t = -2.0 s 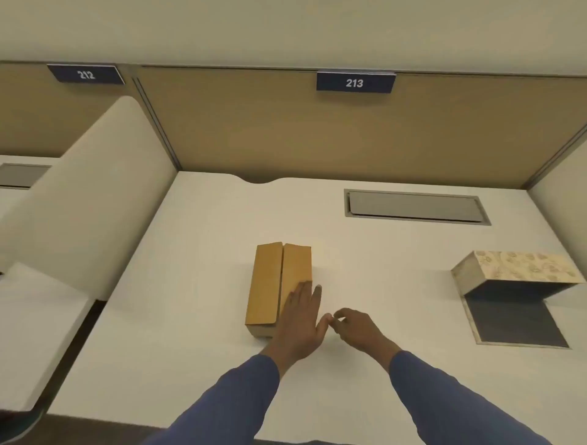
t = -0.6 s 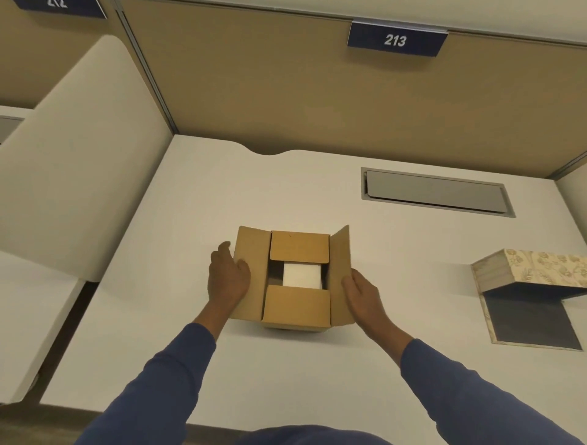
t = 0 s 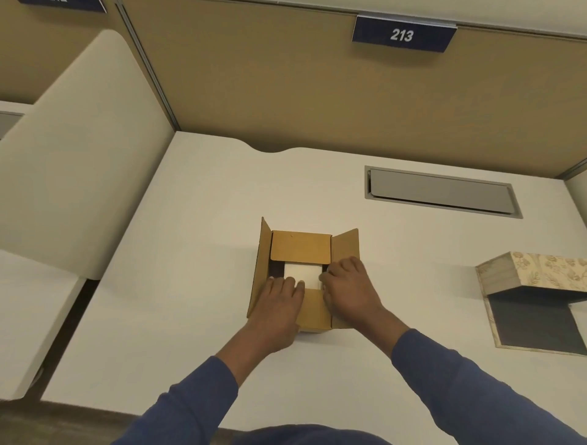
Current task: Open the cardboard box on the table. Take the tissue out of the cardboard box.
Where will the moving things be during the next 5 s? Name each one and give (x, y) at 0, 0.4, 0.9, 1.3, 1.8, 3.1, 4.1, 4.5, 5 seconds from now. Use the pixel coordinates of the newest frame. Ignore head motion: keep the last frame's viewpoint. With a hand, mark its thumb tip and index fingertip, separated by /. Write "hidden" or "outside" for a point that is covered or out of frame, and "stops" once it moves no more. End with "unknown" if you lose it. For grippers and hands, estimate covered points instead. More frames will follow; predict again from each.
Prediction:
brown cardboard box: (301, 278) (302, 280) (301, 283) (306, 283) (306, 283) (306, 283) (310, 275) (289, 274) (289, 274)
stack of white tissues: (303, 275) (303, 275) (303, 275) (303, 282) (306, 282) (307, 279) (317, 299) (367, 324) (523, 352)
left hand: (297, 321)/(301, 280) (272, 337)/(299, 327) (310, 353)/(293, 352) (308, 280)/(283, 278) (308, 284)/(303, 297) (321, 274)/(294, 273) (323, 271)/(316, 283) (370, 306)/(338, 293) (509, 391)/(434, 309)
right hand: (332, 286)/(329, 285) (325, 273)/(325, 278) (306, 261)/(325, 226) (304, 273)/(326, 268) (313, 275)/(316, 285) (311, 271)/(325, 268) (342, 320)/(331, 304) (385, 284)/(341, 294) (495, 295)/(442, 286)

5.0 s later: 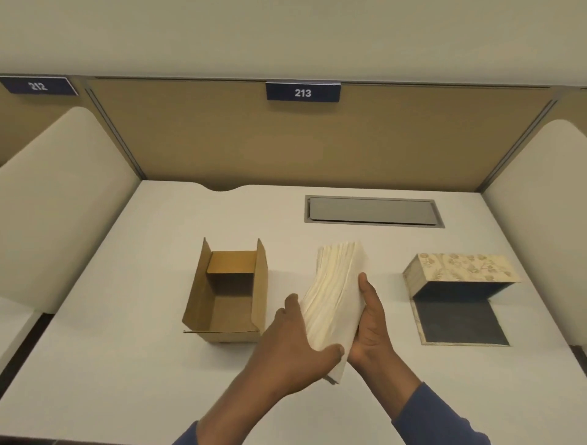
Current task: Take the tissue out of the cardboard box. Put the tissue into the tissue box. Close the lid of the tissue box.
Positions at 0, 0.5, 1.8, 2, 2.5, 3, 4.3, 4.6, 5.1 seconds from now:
stack of white tissues: (334, 305) (376, 310) (366, 335) (368, 331) (390, 322) (450, 317) (472, 309) (467, 312) (471, 326)
floral tissue box with hinged lid: (460, 292) (460, 292) (460, 292) (460, 292) (460, 292) (460, 292) (460, 292) (456, 286) (464, 305)
left hand: (346, 346)/(307, 293) (350, 332)/(337, 297) (333, 351)/(327, 319) (339, 345)/(330, 319) (365, 313)/(357, 310) (426, 308)/(412, 309) (434, 287)/(391, 274) (448, 274)/(429, 243) (450, 302)/(451, 283)
right hand: (352, 276)/(331, 279) (420, 308)/(422, 277) (394, 350)/(395, 316) (400, 347)/(399, 320) (428, 319)/(424, 317) (486, 310)/(485, 314) (460, 344)/(459, 312) (455, 351)/(454, 315) (455, 359)/(453, 324)

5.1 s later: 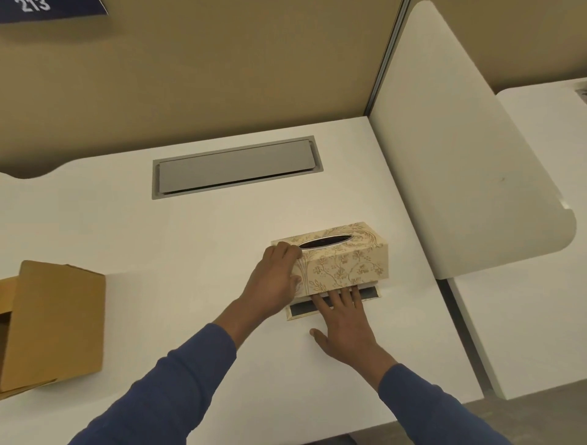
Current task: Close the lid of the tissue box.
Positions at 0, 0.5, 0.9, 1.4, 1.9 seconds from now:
floral tissue box with hinged lid: (334, 263) (334, 264) (335, 267) (335, 276) (333, 280)
left hand: (297, 278)/(299, 254) (299, 272)/(300, 252) (301, 278)/(304, 245) (299, 313)/(308, 282) (313, 314)/(271, 275)
right hand: (312, 334)/(315, 293) (338, 317)/(337, 316) (335, 291)/(326, 291) (337, 309)/(332, 311) (394, 293)/(386, 292)

